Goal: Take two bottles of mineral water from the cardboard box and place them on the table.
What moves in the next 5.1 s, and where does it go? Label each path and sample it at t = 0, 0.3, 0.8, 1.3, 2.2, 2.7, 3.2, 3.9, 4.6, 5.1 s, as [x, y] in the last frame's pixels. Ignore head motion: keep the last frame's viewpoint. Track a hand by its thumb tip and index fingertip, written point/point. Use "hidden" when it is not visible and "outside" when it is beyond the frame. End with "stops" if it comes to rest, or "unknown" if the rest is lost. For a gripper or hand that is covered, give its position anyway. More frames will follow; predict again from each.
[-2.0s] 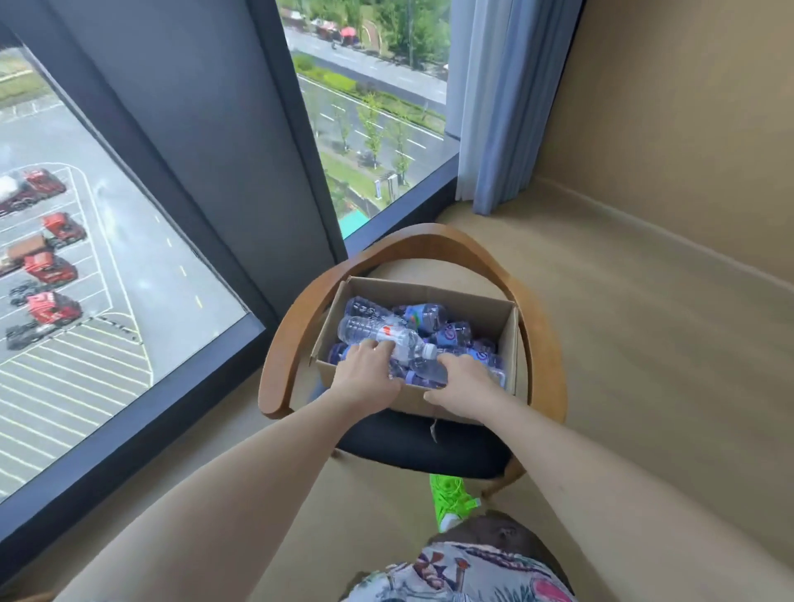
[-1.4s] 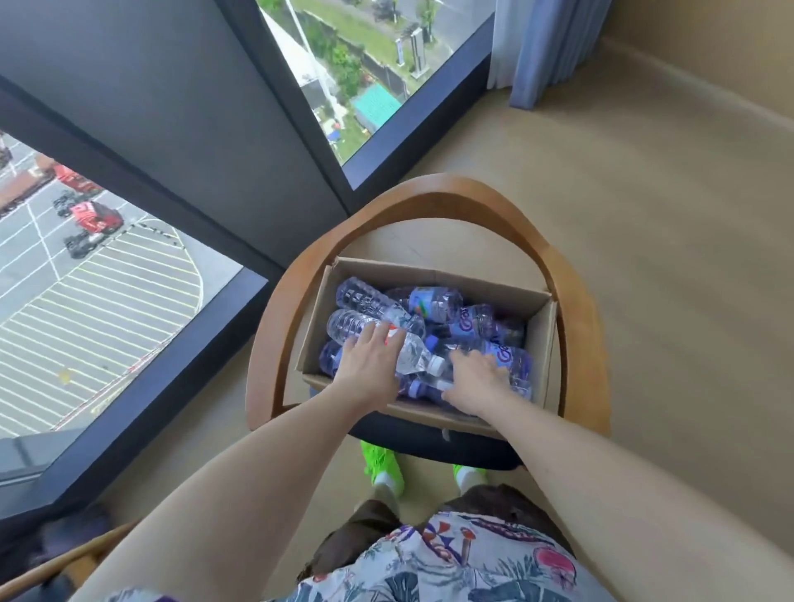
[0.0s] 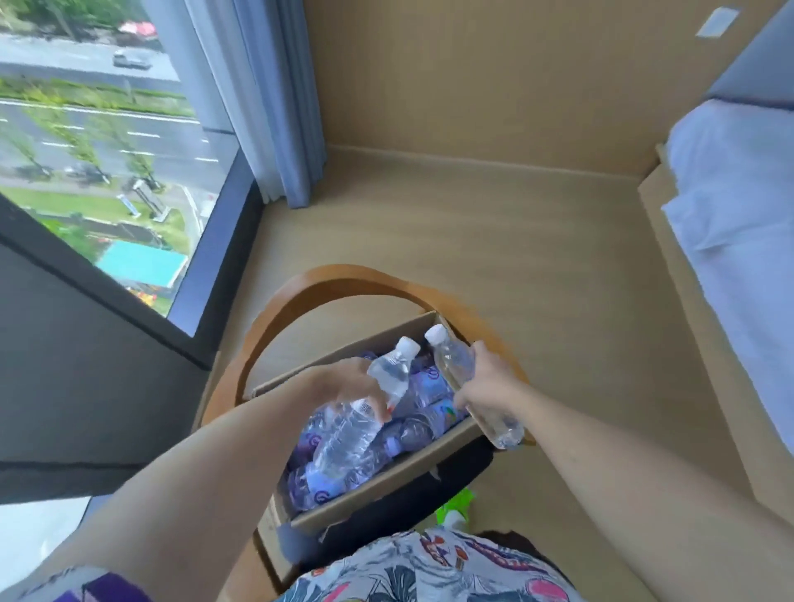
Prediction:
white-capped water bottle with red and white label: [366, 407] [466, 370] outside outside hidden hidden hidden hidden hidden hidden
white-capped water bottle with white label and blue lettering: [474, 387] [578, 393] outside outside hidden hidden hidden hidden hidden hidden
left hand: [387, 420]/[375, 384] [493, 376]/[487, 356] outside outside unknown
right hand: [455, 406]/[470, 354] [546, 386]/[580, 363] outside outside unknown

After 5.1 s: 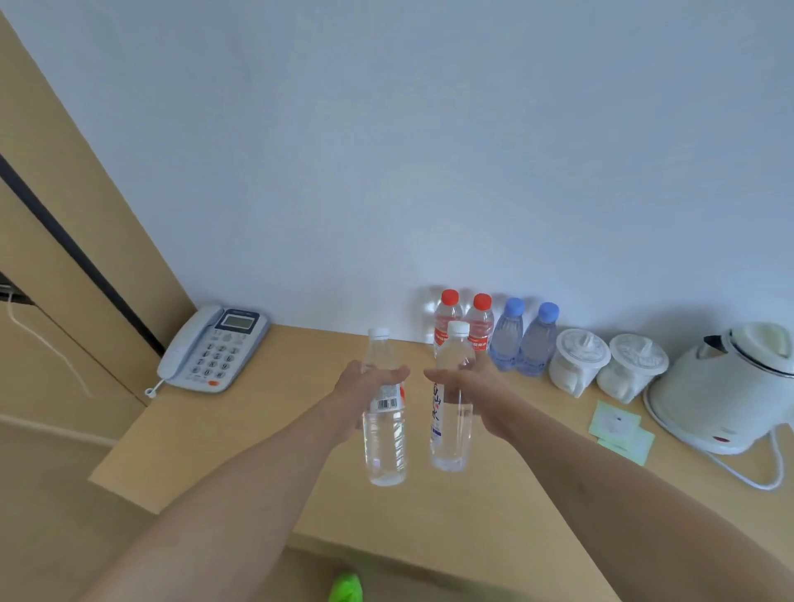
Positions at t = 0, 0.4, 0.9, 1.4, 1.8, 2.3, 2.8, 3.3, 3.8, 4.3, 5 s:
white-capped water bottle with red and white label: [383, 410] [349, 334] [343, 314] [371, 301] [373, 299] [370, 297] [369, 306] [367, 318] hidden hidden hidden
white-capped water bottle with white label and blue lettering: [453, 400] [388, 329] [372, 301] [396, 299] [396, 297] [393, 301] [396, 312] [399, 326] hidden hidden hidden
left hand: [413, 368]/[382, 368] [365, 349]/[370, 324] [376, 323]/[373, 298] [377, 304]/[388, 287] [376, 307]/[384, 283] [379, 305]/[383, 274] [426, 298]/[435, 272] [660, 463]/[680, 415] unknown
right hand: [425, 375]/[449, 357] [388, 347]/[404, 324] [383, 302]/[397, 290] [406, 296]/[411, 273] [405, 295]/[412, 273] [412, 296]/[416, 271] [452, 324]/[469, 299] [646, 510]/[722, 470] unknown

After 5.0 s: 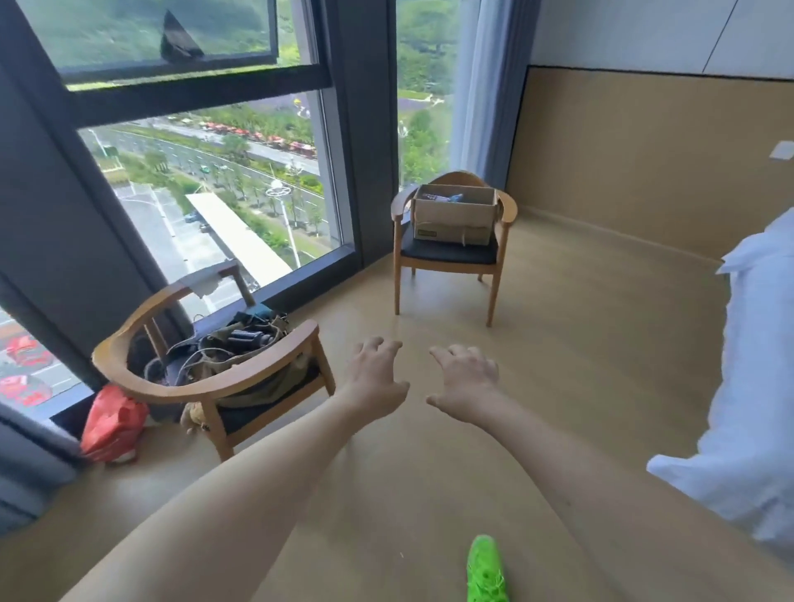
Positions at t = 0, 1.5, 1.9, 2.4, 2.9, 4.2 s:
left hand: [405, 381]/[396, 339] [452, 180]/[450, 172] [445, 178]/[441, 173] [449, 176]/[444, 170] [438, 190]/[438, 188] [445, 198]/[440, 195]
right hand: [421, 393]/[430, 346] [454, 191]/[462, 184] [454, 182]/[460, 177] [456, 182]/[460, 182] [441, 197]/[448, 202] [447, 192]/[453, 196]

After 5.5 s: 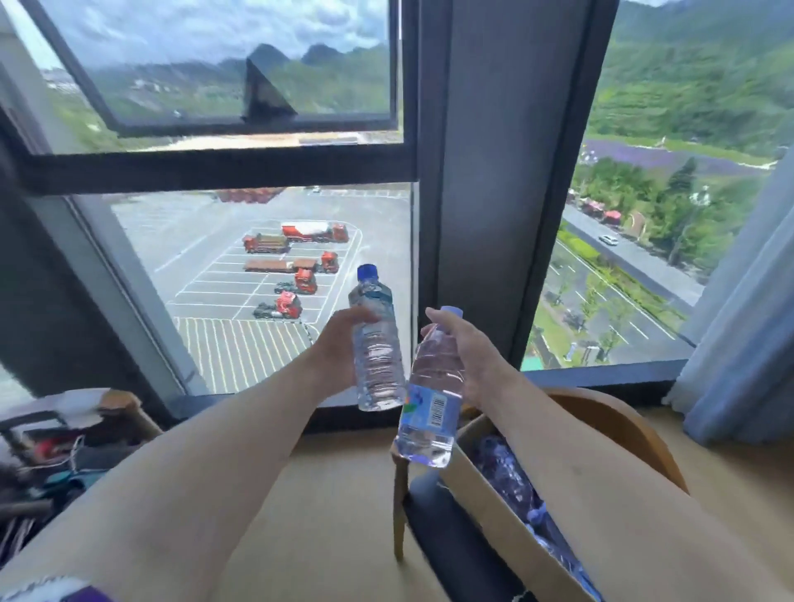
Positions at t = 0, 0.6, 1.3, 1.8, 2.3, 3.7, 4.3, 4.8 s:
clear ribbed water bottle with dark blue cap: [376, 340] outside hidden hidden hidden hidden hidden hidden
purple-tinted water bottle with light blue label: [433, 391] outside hidden hidden hidden hidden hidden hidden
left hand: [388, 325]/[393, 328] outside unknown
right hand: [422, 317]/[420, 340] outside unknown

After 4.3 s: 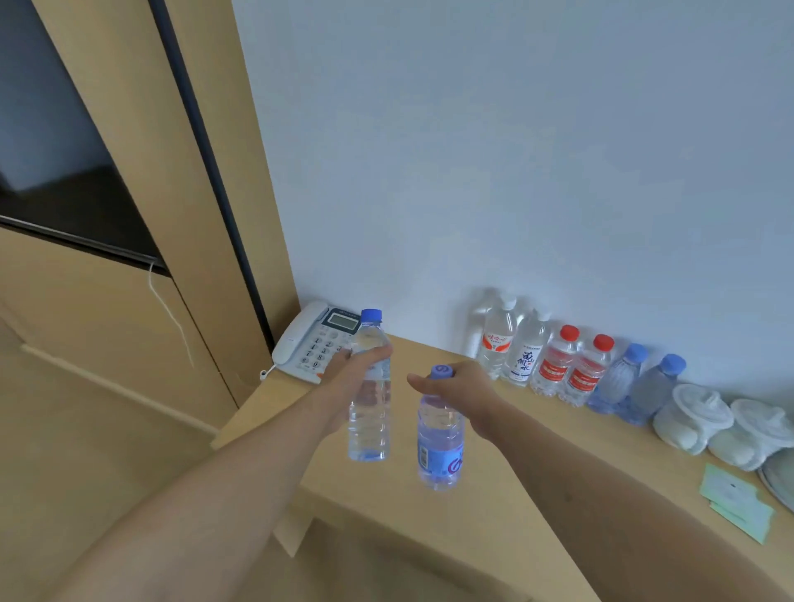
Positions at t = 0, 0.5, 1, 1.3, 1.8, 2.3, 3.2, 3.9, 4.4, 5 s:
clear ribbed water bottle with dark blue cap: [370, 389] [425, 331] [462, 321] [467, 321] [462, 326] [462, 326] [462, 326] [462, 326] [462, 326] hidden
purple-tinted water bottle with light blue label: [440, 428] [465, 367] [473, 363] [470, 360] [439, 345] [405, 318] [425, 317] [424, 329] [424, 329] hidden
left hand: [397, 347]/[379, 356] [446, 318]/[423, 307] [476, 325]/[460, 304] [475, 330]/[465, 307] [431, 312]/[436, 302] [389, 321]/[395, 313] [430, 328]/[423, 311] [459, 312]/[478, 292] [703, 579]/[749, 540] unknown
right hand: [406, 380]/[439, 386] [440, 333]/[460, 352] [455, 334]/[464, 343] [453, 331]/[462, 337] [425, 319]/[439, 332] [410, 285]/[419, 297] [432, 295]/[440, 287] [479, 337]/[495, 328] outside unknown

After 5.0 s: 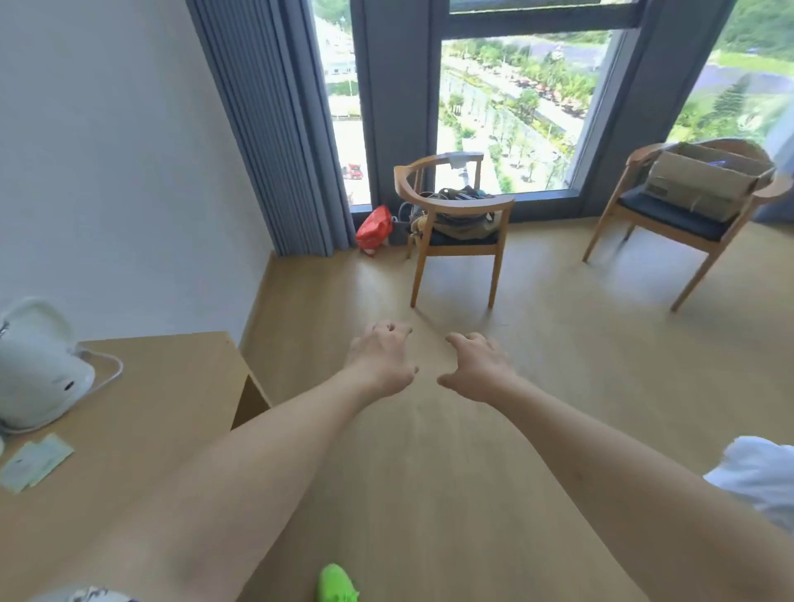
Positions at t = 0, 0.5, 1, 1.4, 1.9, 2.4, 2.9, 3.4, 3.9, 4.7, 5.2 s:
purple-tinted water bottle with light blue label: hidden hidden hidden hidden hidden [683, 170] [683, 170] [683, 170] [683, 170] [680, 175] [709, 160]
purple-tinted water bottle with light blue label: hidden hidden hidden hidden hidden [728, 183] [728, 183] [728, 183] [728, 183] [726, 183] [732, 162]
left hand: [417, 362]/[407, 324] [516, 261]/[518, 235] [580, 227]/[588, 209] [650, 188]/[653, 174] [677, 165]/[680, 158] [692, 138]/[694, 136] [713, 135]/[710, 133] [715, 141]/[710, 142] [689, 162]/[693, 162] [673, 175]/[689, 177] [701, 159]/[709, 161]
right hand: [436, 376]/[447, 338] [528, 274]/[550, 253] [584, 236]/[609, 224] [657, 195]/[678, 188] [680, 174]/[698, 168] [696, 146]/[713, 145] [719, 138]/[731, 137] [718, 148]/[728, 151] [726, 169]/[729, 171] [729, 186]/[730, 184] [728, 162]/[740, 167]

